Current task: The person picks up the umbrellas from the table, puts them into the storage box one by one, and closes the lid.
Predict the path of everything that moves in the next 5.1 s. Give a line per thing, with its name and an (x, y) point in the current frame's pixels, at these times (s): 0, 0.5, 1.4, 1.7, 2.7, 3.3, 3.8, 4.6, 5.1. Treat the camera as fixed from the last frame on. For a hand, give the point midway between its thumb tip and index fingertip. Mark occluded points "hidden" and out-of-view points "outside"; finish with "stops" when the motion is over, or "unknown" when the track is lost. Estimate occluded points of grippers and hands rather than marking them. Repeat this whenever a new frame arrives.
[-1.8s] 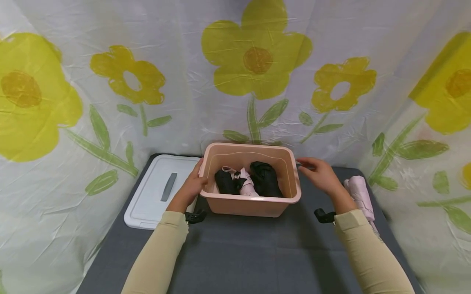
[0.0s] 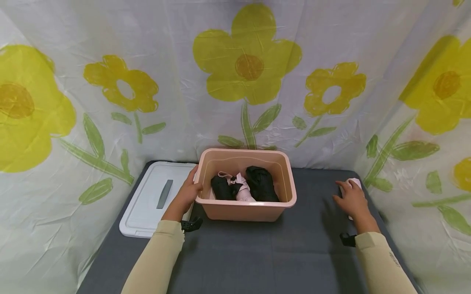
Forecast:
pale pink folded umbrella with wrist strap: (356, 187) (355, 191) (355, 194) (355, 194) (350, 194) (332, 189) (318, 183) (297, 170) (282, 166)
right hand: (330, 188) (336, 192) (340, 197) (341, 198) (337, 194) (321, 187) (309, 180) (290, 169) (275, 164)

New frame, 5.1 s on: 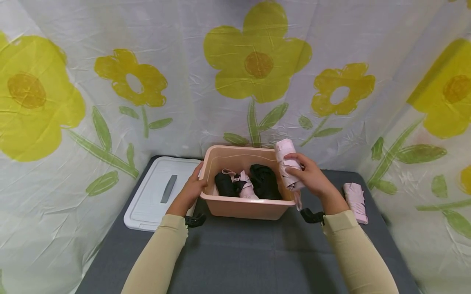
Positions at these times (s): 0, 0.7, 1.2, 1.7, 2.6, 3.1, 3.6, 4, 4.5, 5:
pale pink folded umbrella with wrist strap: (289, 164) (272, 165) (264, 167) (259, 167) (254, 177) (254, 183) stops
right hand: (281, 163) (262, 163) (255, 165) (250, 167) (247, 176) (254, 171) (267, 171) (278, 171) (294, 168) (311, 170)

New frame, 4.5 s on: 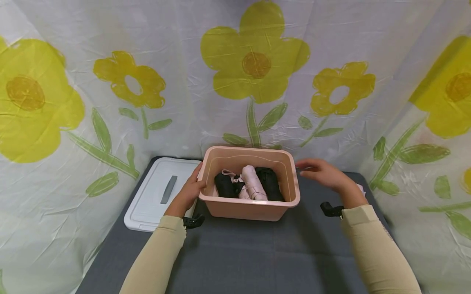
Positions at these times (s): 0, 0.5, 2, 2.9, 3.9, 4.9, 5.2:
pale pink folded umbrella: (361, 190) (361, 190) (359, 201) (359, 198) (358, 199) (354, 208) (350, 205)
right hand: (294, 169) (311, 171) (338, 188) (346, 194) (342, 199) (339, 203) (335, 199)

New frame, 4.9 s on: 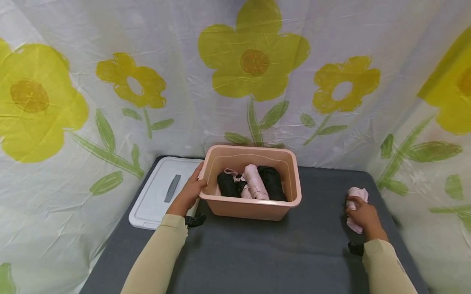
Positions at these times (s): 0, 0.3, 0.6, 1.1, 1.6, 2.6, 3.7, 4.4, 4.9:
pale pink folded umbrella: (356, 208) (352, 205) (345, 200) (336, 192) (326, 183) (299, 168) (261, 165) (245, 170) (241, 172)
right hand: (343, 203) (339, 199) (332, 194) (323, 187) (313, 180) (286, 168) (250, 165) (237, 171) (234, 175)

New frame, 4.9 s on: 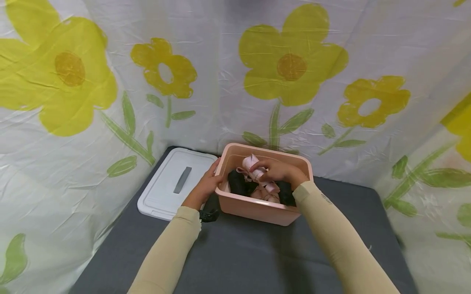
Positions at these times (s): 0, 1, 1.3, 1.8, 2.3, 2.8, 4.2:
pale pink folded umbrella: (258, 173) (250, 185) stops
left hand: (218, 168) (217, 167) (218, 163) (204, 165) (190, 172) (183, 177) (176, 186)
right hand: (250, 175) (256, 172) (263, 172) (276, 175) (285, 186) (290, 199) (300, 213)

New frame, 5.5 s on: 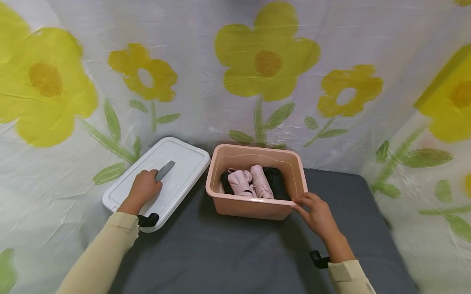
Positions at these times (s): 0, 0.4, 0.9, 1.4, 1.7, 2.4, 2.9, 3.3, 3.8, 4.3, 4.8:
white box lid with grey handle: (160, 177) (157, 175) (157, 171) (162, 169) (167, 168) (179, 167) (185, 166) (191, 165) (197, 165) (208, 166) (219, 166)
left hand: (154, 177) (150, 173) (151, 170) (154, 168) (159, 169) (169, 167) (175, 164) (181, 163) (188, 164) (199, 164) (209, 164)

